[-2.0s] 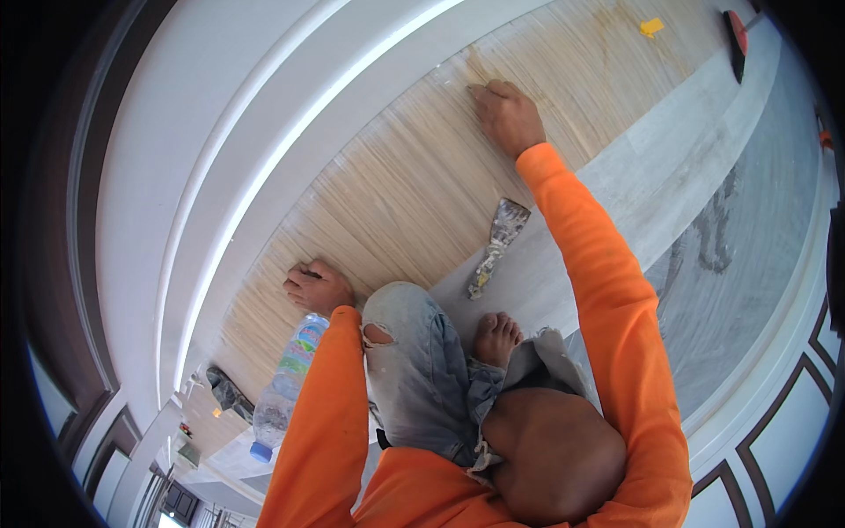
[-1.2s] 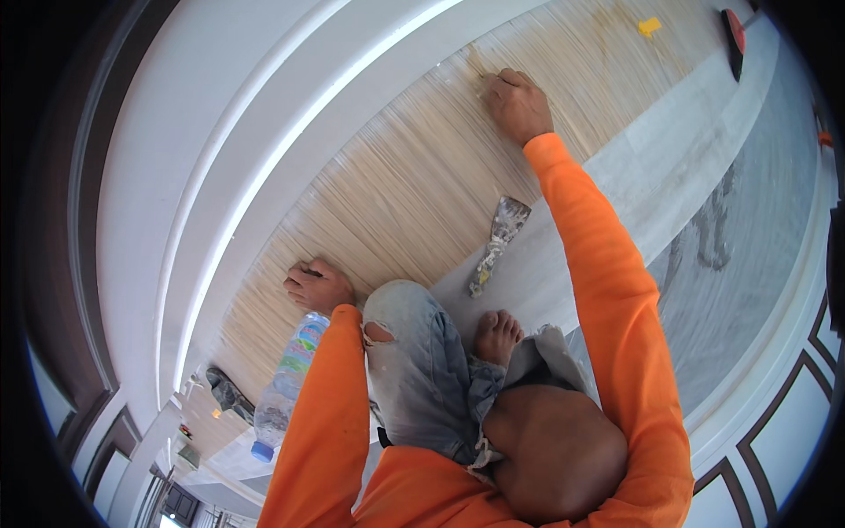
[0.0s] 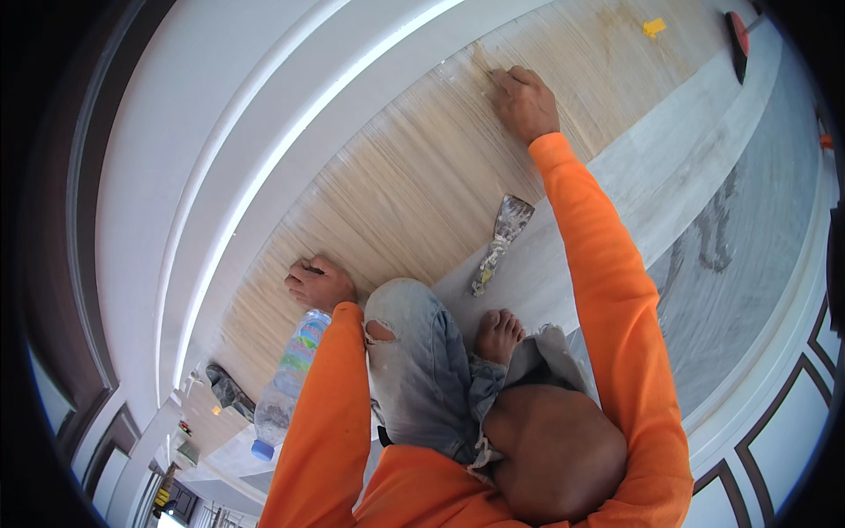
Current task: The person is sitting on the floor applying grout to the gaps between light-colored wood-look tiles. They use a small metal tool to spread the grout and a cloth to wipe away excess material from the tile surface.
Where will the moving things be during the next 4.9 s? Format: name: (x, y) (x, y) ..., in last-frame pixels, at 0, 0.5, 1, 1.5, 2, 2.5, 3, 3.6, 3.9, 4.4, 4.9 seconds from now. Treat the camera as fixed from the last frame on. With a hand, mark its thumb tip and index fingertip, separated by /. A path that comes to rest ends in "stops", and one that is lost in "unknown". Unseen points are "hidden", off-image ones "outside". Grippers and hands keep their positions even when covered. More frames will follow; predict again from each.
small metal blade tool with black handle: (495, 75) (497, 87) (517, 88) (579, 157) (586, 152) (644, 186) (592, 316) (587, 327) (597, 321) (597, 337) (596, 336)
gray wiping cloth: hidden hidden hidden hidden (394, 410) (387, 395) (426, 339) (468, 93) (548, 101) (532, 81) (395, 145)
left hand: (313, 263)/(306, 265) (313, 263)/(306, 268) (318, 264)/(312, 267) (331, 261)/(320, 264) (384, 414)/(367, 410) (396, 414)/(371, 408) (427, 365)/(338, 310) (513, 108)/(465, 64) (591, 133)/(574, 81) (560, 109)/(562, 69) (409, 167)/(400, 131)
right hand: (502, 91)/(496, 81) (500, 107)/(492, 95) (521, 104)/(518, 91) (575, 163)/(573, 147) (581, 153)/(578, 139) (645, 189)/(643, 170) (595, 317)/(593, 307) (585, 328)/(584, 322) (598, 321)/(597, 314) (599, 336)/(600, 328) (598, 335)/(598, 327)

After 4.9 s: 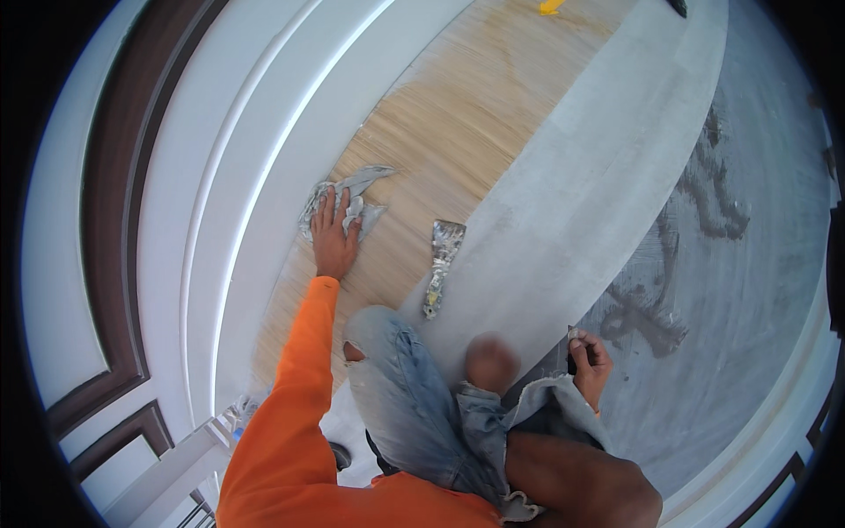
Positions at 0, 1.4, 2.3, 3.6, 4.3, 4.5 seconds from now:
small metal blade tool with black handle: (573, 343) (457, 152) (377, 125) (439, 181) (539, 186) (533, 188)
gray wiping cloth: (343, 202) (339, 301) (335, 294) (313, 286) (414, 110) (292, 283)
left hand: (358, 217)/(345, 190) (361, 315)/(335, 297) (346, 306)/(326, 292) (317, 294)/(293, 295) (409, 133)/(393, 108) (290, 284)/(273, 288)
right hand: (575, 342)/(575, 333) (455, 155)/(452, 144) (370, 133)/(376, 131) (442, 184)/(442, 174) (543, 187)/(542, 177) (538, 189)/(537, 180)

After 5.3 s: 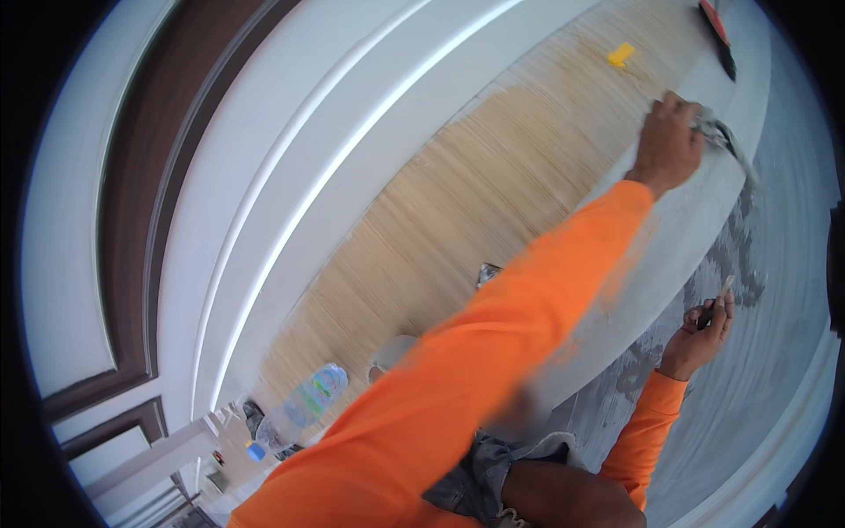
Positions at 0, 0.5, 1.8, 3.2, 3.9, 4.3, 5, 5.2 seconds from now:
small metal blade tool with black handle: (718, 298) (658, 243) (580, 230) (439, 169) (443, 166) (439, 173) (434, 168) (433, 170)
gray wiping cloth: (710, 132) (395, 207) (327, 285) (328, 309) stops
left hand: (689, 138)/(692, 118) (403, 224)/(393, 198) (336, 306)/(317, 288) (340, 325)/(317, 316) stops
right hand: (722, 300)/(724, 287) (662, 252)/(661, 238) (581, 235)/(581, 232) (444, 179)/(438, 165) (444, 180)/(441, 167) (445, 182)/(442, 176) (440, 179)/(434, 168) (440, 180)/(436, 170)

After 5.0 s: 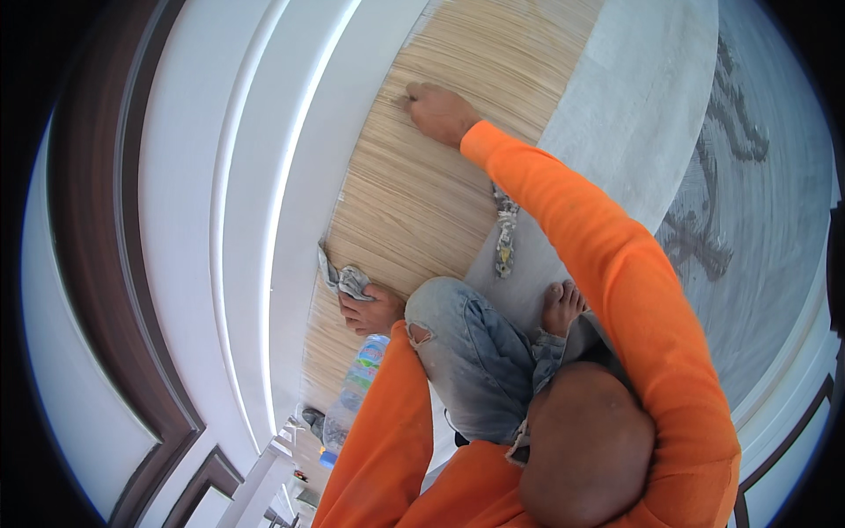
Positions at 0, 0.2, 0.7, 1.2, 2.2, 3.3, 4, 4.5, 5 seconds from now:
small metal blade tool with black handle: (408, 98) (407, 99) (416, 88) (416, 87) (413, 97) (410, 89) (407, 90) (408, 93) (438, 76)
right hand: (418, 106)/(408, 97) (419, 107)/(411, 99) (423, 104)/(417, 100) (421, 104)/(415, 99) (417, 112)/(405, 103) (419, 97)/(410, 90) (413, 98)/(410, 93) (417, 97)/(412, 93) (444, 79)/(440, 74)

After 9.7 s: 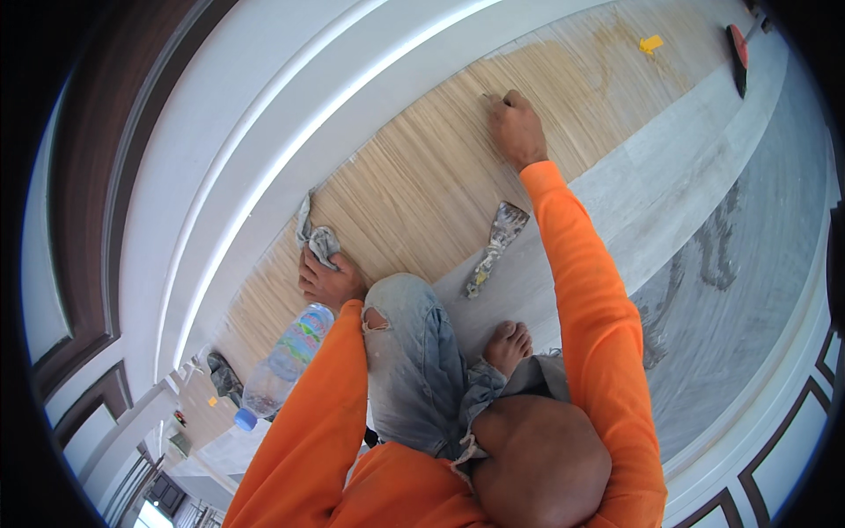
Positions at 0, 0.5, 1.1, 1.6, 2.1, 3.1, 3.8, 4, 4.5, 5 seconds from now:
small metal blade tool with black handle: (496, 99) (509, 107) (507, 107) (509, 108) (505, 112) (504, 110) (490, 113) (501, 117) (521, 139) (634, 204)
gray wiping cloth: (319, 239) (320, 240) (319, 241) (320, 240) (319, 240) (319, 240) (317, 241) (321, 236) (315, 238) (492, 91)
left hand: (331, 258)/(305, 248) (330, 259)/(305, 248) (330, 258)/(304, 247) (330, 258)/(304, 247) (329, 258)/(304, 248) (330, 258)/(304, 248) (329, 258)/(303, 248) (331, 253)/(306, 243) (327, 256)/(299, 246) (511, 110)/(496, 75)
right hand: (497, 110)/(495, 105) (508, 119)/(505, 114) (504, 123)/(502, 111) (505, 123)/(504, 113) (501, 125)/(500, 116) (502, 124)/(501, 114) (491, 128)/(486, 114) (499, 131)/(493, 118) (523, 147)/(521, 128) (633, 212)/(636, 198)

